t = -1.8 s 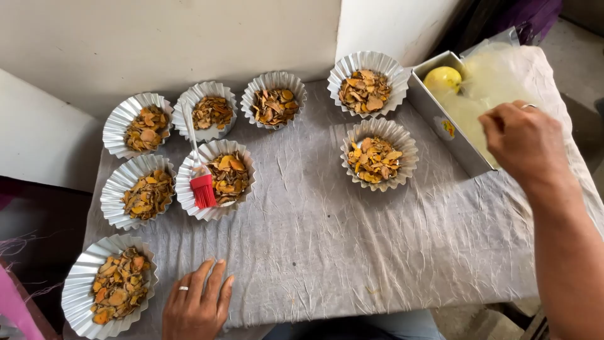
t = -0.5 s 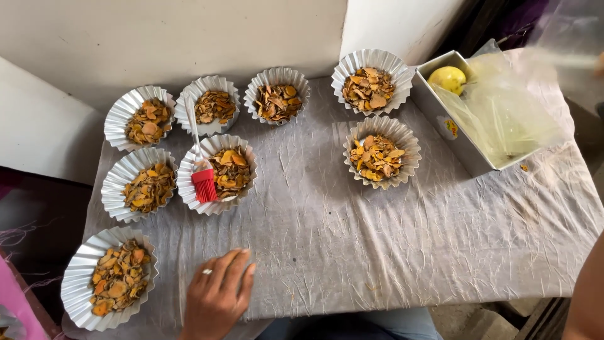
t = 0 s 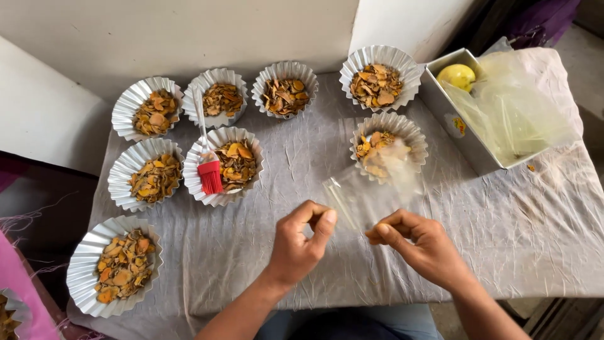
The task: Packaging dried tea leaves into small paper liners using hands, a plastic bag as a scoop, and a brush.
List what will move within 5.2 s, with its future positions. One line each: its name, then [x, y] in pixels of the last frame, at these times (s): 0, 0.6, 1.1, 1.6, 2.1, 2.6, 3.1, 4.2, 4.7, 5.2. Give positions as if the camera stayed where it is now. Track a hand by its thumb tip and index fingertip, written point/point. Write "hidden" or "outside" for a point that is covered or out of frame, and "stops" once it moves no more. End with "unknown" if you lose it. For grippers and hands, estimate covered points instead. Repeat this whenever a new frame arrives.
small clear plastic zip bag: [374, 187] [370, 234] [367, 240] [364, 239] [442, 183] [385, 161] [381, 161] [361, 165] [366, 164] [360, 168]
fluted silver foil cup: [389, 148] [389, 148] [389, 148] [389, 148] [388, 151] [323, 173] stops
bunch of dried orange-brown slices: [382, 154] [382, 154] [382, 154] [382, 154] [385, 156] [323, 177] [333, 175] hidden [323, 179] [323, 179]
left hand: [333, 215]/[332, 227] [352, 235]/[348, 218] [356, 247]/[368, 233] [347, 243]/[353, 238] [362, 182]/[373, 175] [299, 208]/[314, 194] [322, 186]/[323, 166] [343, 156]/[353, 129] [248, 267]/[266, 251] [259, 266]/[258, 257]
right hand: [381, 230]/[377, 232] [351, 267]/[372, 201] [345, 261]/[363, 208] [350, 253]/[361, 215] [425, 211]/[441, 152] [373, 179]/[378, 132] [366, 181]/[373, 135] [344, 186]/[364, 136] [347, 187]/[367, 135] [345, 191]/[363, 139]

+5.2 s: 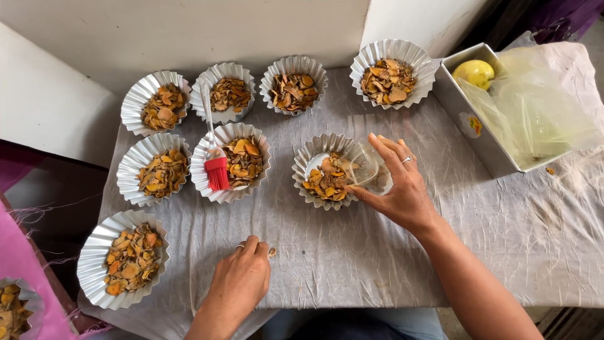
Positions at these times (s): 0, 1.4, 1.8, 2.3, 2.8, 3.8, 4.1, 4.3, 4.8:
small clear plastic zip bag: [368, 168] [366, 173] [379, 162] [383, 161] [380, 162] [366, 170] [361, 170] [364, 169] [374, 169]
bunch of dried orange-brown slices: [329, 178] [329, 178] [345, 175] [351, 171] [342, 179] [333, 159] [337, 155] [342, 159] [359, 168]
left hand: [263, 263]/[262, 254] [326, 171]/[325, 164] [334, 193]/[336, 164] [353, 183]/[345, 161] [344, 175]/[343, 163] [343, 158]/[344, 150] [348, 163]/[344, 143] [353, 158]/[347, 146] [364, 173]/[367, 156]
right hand: [351, 191]/[372, 138] [347, 198]/[368, 140] [358, 186]/[384, 131] [361, 182]/[389, 128] [359, 184]/[386, 129] [347, 187]/[371, 135] [346, 188]/[366, 138] [347, 189]/[369, 138] [350, 186]/[379, 133]

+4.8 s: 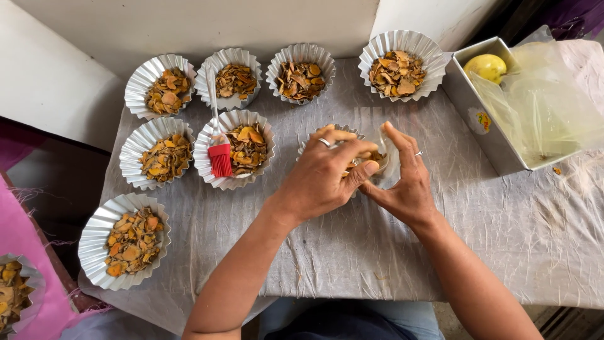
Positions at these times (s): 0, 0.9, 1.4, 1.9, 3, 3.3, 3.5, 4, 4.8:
bunch of dried orange-brown slices: [365, 159] [348, 166] [353, 164] [327, 140] [373, 157] [379, 156] [381, 156] [382, 155] [375, 157]
left hand: [371, 163]/[373, 147] [341, 178]/[342, 154] [346, 173]/[348, 159] [338, 143]/[335, 130] [338, 149]/[348, 134] [323, 170]/[329, 153] [324, 179]/[327, 159] [330, 175]/[334, 152] [330, 160]/[331, 155]

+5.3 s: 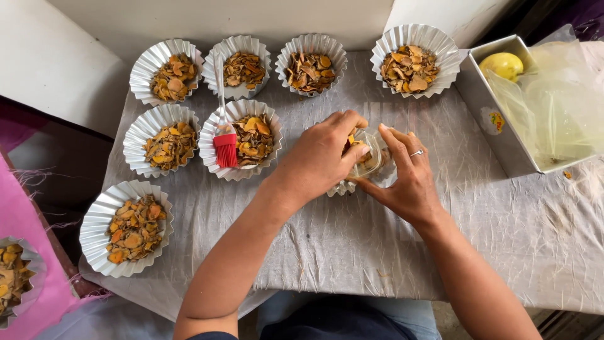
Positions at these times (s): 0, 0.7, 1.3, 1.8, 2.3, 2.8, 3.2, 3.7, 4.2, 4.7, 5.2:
small clear plastic zip bag: [372, 158] [408, 151] [391, 149] [387, 154] [379, 156] [378, 155] [382, 155] [393, 142] stops
bunch of dried orange-brown slices: [366, 158] [404, 151] [390, 149] [385, 154] [373, 154] [369, 154] [374, 149] [392, 142] stops
left hand: [362, 147]/[363, 129] [338, 150]/[355, 132] [340, 171]/[349, 155] [340, 164]/[347, 148] [351, 161]/[366, 136] [340, 166]/[358, 140] [365, 154]/[374, 129] [323, 169]/[335, 153] [346, 163]/[347, 150] [320, 176]/[322, 180] [330, 167]/[332, 169]
right hand: [355, 179]/[381, 127] [370, 168]/[419, 114] [370, 173]/[406, 120] [369, 173]/[398, 124] [361, 174]/[391, 126] [359, 172]/[388, 125] [359, 175]/[391, 125] [366, 169]/[407, 116] stops

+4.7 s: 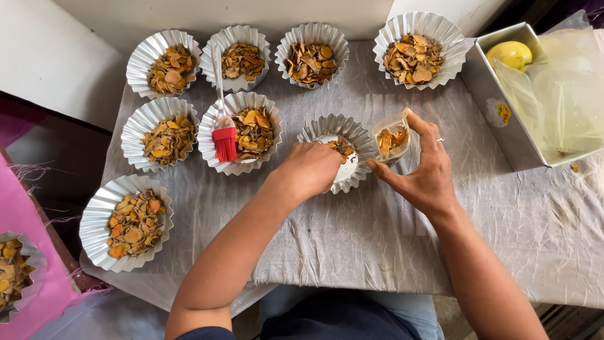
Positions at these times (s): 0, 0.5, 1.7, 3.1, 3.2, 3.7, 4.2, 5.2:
small clear plastic zip bag: [391, 138] [392, 139] [390, 144] [390, 139] [389, 140] [379, 146] [390, 140] [376, 155]
bunch of dried orange-brown slices: [391, 140] [392, 140] [388, 145] [390, 138] [389, 139] [379, 145] [389, 139] [373, 151]
left hand: [320, 171]/[323, 175] [330, 162]/[332, 164] [340, 153]/[346, 150] [341, 155]/[347, 153] [341, 153]/[347, 152] [360, 138]/[368, 133] [338, 143]/[344, 138] [367, 145]/[369, 140]
right hand: [370, 165]/[409, 112] [371, 164]/[410, 112] [369, 167]/[405, 113] [369, 165]/[410, 111] [368, 166]/[408, 111] [361, 173]/[396, 116] [370, 167]/[409, 113] [356, 178]/[390, 122]

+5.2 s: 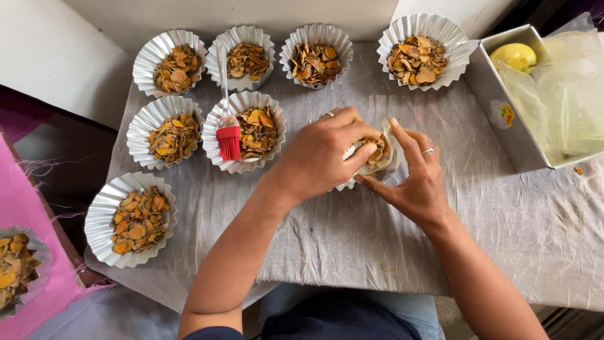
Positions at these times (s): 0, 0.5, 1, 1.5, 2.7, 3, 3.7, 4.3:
small clear plastic zip bag: [380, 155] [384, 165] [387, 172] [388, 176] [392, 182] [380, 184] [378, 190] [373, 209]
bunch of dried orange-brown slices: [377, 151] [379, 159] [385, 172] [386, 178] [391, 189] [381, 187] [379, 195] [374, 213]
left hand: [372, 144]/[373, 140] [366, 152]/[373, 150] [384, 190]/[384, 161] [394, 195]/[390, 172] [378, 185]/[386, 171] [370, 191]/[373, 167] [375, 184]/[366, 171] [367, 182]/[342, 194]
right hand: [359, 178]/[394, 122] [365, 179]/[391, 133] [398, 150]/[393, 145] [408, 152]/[401, 152] [402, 167]/[398, 149] [395, 167]/[381, 160] [378, 174]/[373, 172] [394, 169]/[387, 182]

